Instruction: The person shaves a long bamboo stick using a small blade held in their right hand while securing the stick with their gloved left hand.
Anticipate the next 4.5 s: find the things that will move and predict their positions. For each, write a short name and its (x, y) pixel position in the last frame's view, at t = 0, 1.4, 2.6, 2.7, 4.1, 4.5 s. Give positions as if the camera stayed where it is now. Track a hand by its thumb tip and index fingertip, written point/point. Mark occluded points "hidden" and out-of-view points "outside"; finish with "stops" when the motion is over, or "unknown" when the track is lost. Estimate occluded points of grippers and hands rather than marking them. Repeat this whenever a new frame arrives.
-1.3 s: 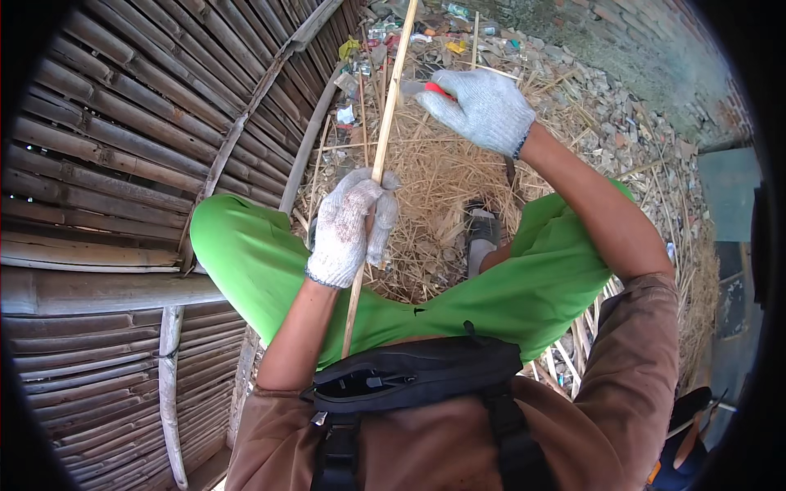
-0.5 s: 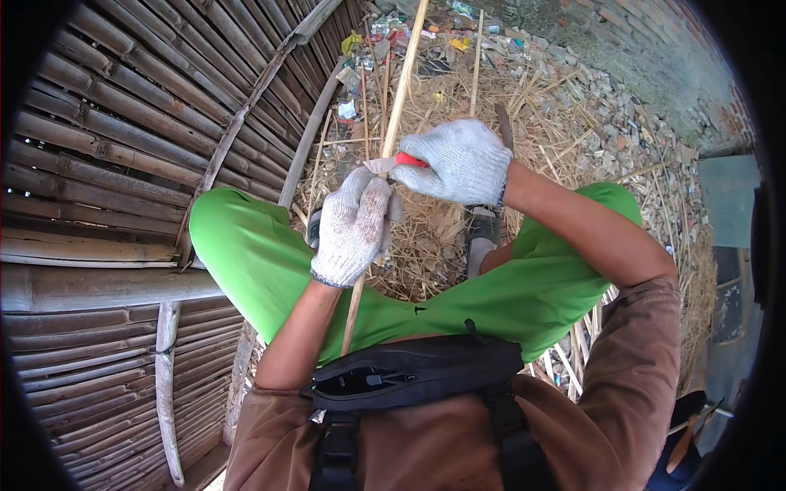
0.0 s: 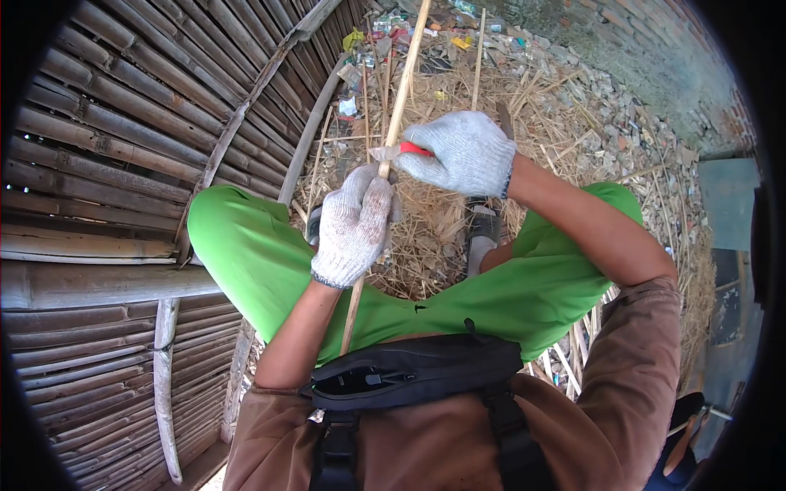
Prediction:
long pale bamboo stick: (384, 164) (393, 155) (402, 151) (404, 152) (372, 158) (359, 162)
small red-handled knife: (399, 149) (432, 63) outside outside (382, 124) (376, 148)
left hand: (384, 184)/(392, 182) (382, 187)/(399, 177) (375, 212)/(392, 205) (375, 214)/(391, 208) (368, 188)/(378, 177) (351, 178)/(364, 178)
right hand: (402, 168)/(427, 154) (428, 79)/(451, 79) (488, 3)/(500, 12) outside/(506, 9) (383, 132)/(408, 127) (378, 158)/(398, 150)

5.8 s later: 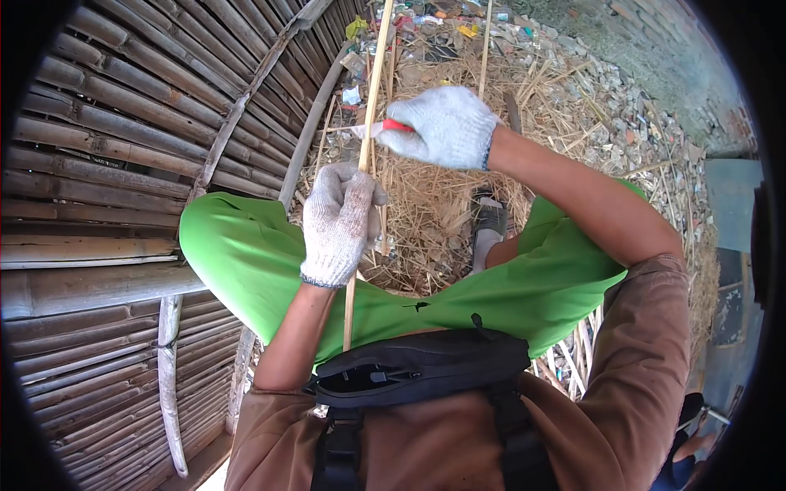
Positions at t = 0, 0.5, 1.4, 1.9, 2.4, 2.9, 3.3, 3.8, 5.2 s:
long pale bamboo stick: (366, 153) (364, 157) (364, 164) (366, 156) (396, 147) (362, 149) (365, 152) (375, 140) (382, 138)
small red-handled knife: (383, 125) (380, 128) (375, 147) (387, 121) (381, 141) (375, 162) (381, 107) (377, 154) (440, 16)
left hand: (362, 176)/(367, 188) (365, 177)/(366, 182) (366, 177)/(364, 184) (369, 176)/(364, 179) (383, 199)/(381, 198) (361, 177)/(362, 178) (370, 183)/(370, 189) (370, 186)/(373, 191) (376, 181)/(379, 187)
right hand: (383, 132)/(416, 126) (381, 144)/(408, 135) (378, 156)/(405, 147) (388, 135)/(414, 126) outside/(477, 7) (381, 172)/(402, 160) (389, 115)/(418, 111) (382, 163)/(402, 148) (446, 26)/(461, 32)

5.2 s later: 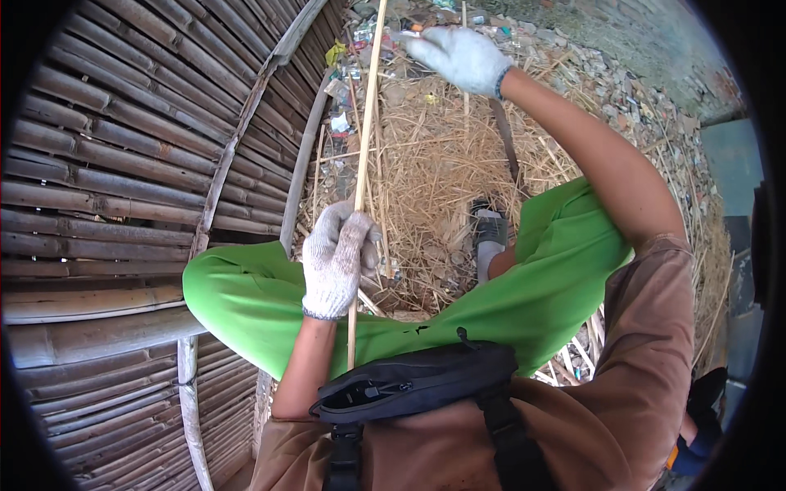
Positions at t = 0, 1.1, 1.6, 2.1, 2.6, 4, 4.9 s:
long pale bamboo stick: (362, 174) (342, 171) (343, 181) (343, 180) (340, 171) (342, 178) (344, 172)
small red-handled knife: (405, 37) (354, 182) (353, 197) (351, 192) (351, 180) (351, 161) (348, 192)
left hand: (362, 217)/(366, 221) (340, 210)/(354, 203) (339, 215)/(356, 210) stops
right hand: (412, 48)/(430, 49) (364, 189)/(381, 170) (358, 208)/(381, 187) (361, 200)/(384, 180) (359, 195)/(384, 176) (354, 181)/(383, 168) (356, 195)/(384, 182)

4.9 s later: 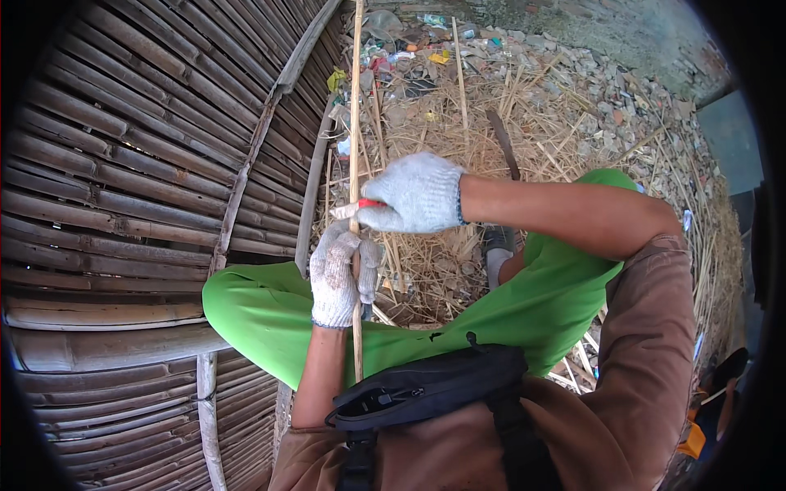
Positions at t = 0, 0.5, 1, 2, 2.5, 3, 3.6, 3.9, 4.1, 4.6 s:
long pale bamboo stick: (354, 187) (358, 185) (369, 181) (366, 177) (370, 177) (369, 178) (368, 179) (372, 177) (368, 178) (373, 173)
small red-handled knife: (359, 205) (364, 191) (375, 128) (381, 116) (383, 118) (385, 115) (388, 103) (399, 54) (386, 86) (406, 56)
left hand: (349, 231)/(363, 222) (353, 235)/(367, 227) (361, 241)/(374, 234) (358, 247)/(370, 241) (361, 250)/(373, 246) (359, 251)/(371, 245) (361, 252)/(371, 248) (360, 257)/(370, 252) stops
right hand: (366, 207)/(391, 195) (370, 198)/(395, 186) (376, 142)/(402, 136) (381, 126)/(403, 123) (382, 122)/(399, 117) (386, 124)/(404, 120) (389, 115)/(413, 110) (399, 63)/(410, 59) (389, 85)/(400, 83) (406, 62)/(419, 62)

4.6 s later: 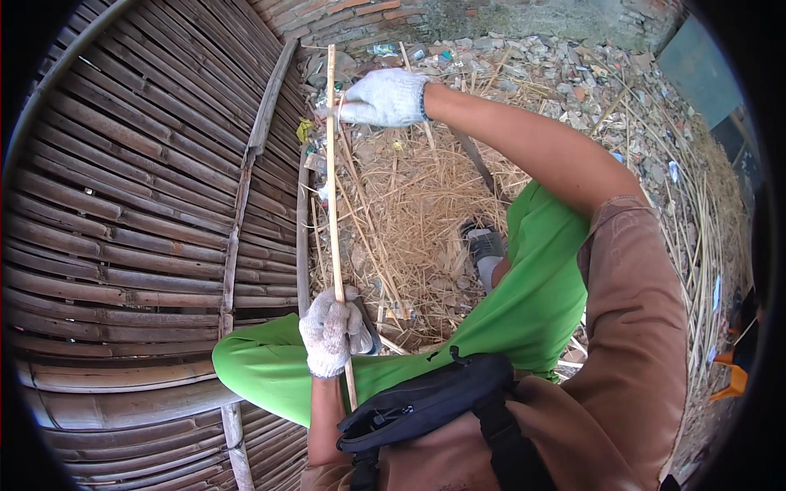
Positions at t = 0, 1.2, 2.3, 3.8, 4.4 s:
long pale bamboo stick: (333, 221) (347, 217) (332, 233) (345, 222) (337, 237)
small red-handled knife: (339, 106) (429, 33) (332, 209) (345, 108) (353, 143)
right hand: (338, 112)/(353, 107) (419, 37)/(442, 44) (337, 215)/(358, 201) (340, 129)/(365, 120) (352, 152)/(376, 143)

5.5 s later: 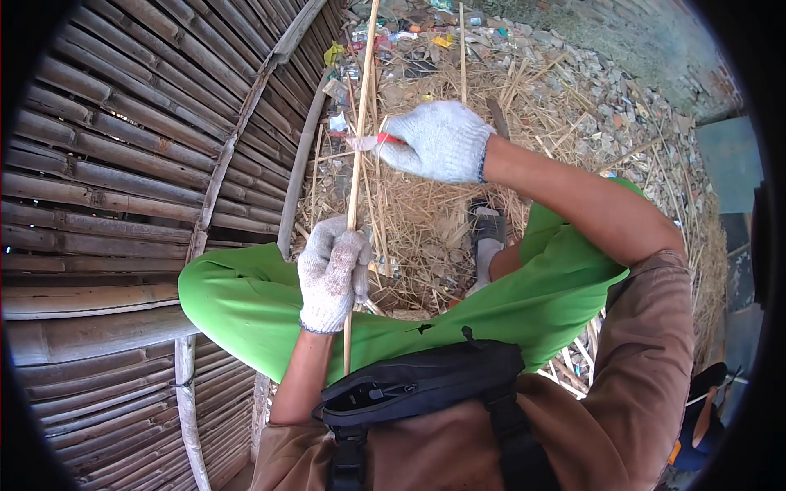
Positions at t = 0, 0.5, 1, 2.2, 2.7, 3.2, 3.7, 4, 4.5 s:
long pale bamboo stick: (355, 182) (356, 182) (371, 170) (351, 178) (375, 165) (369, 164) (405, 162) (377, 171) (364, 167)
small red-handled knife: (377, 140) (366, 205) (397, 79) (372, 157) (409, 42) (388, 100) outside (401, 104) (400, 77)
left hand: (352, 235)/(356, 226) (352, 234)/(357, 229) (361, 246)/(362, 236) (351, 236)/(347, 222) (362, 250)/(363, 238) (359, 244)/(359, 229) (382, 261)/(377, 243) (369, 241)/(366, 226) (358, 239)/(354, 226)
right hand: (384, 156)/(406, 147) (375, 219)/(394, 204) (396, 90)/(420, 87) (382, 176)/(410, 163) (407, 52)/(436, 63) (392, 113)/(414, 103) (456, 3)/(478, 17) (400, 113)/(429, 118) (400, 91)/(431, 92)

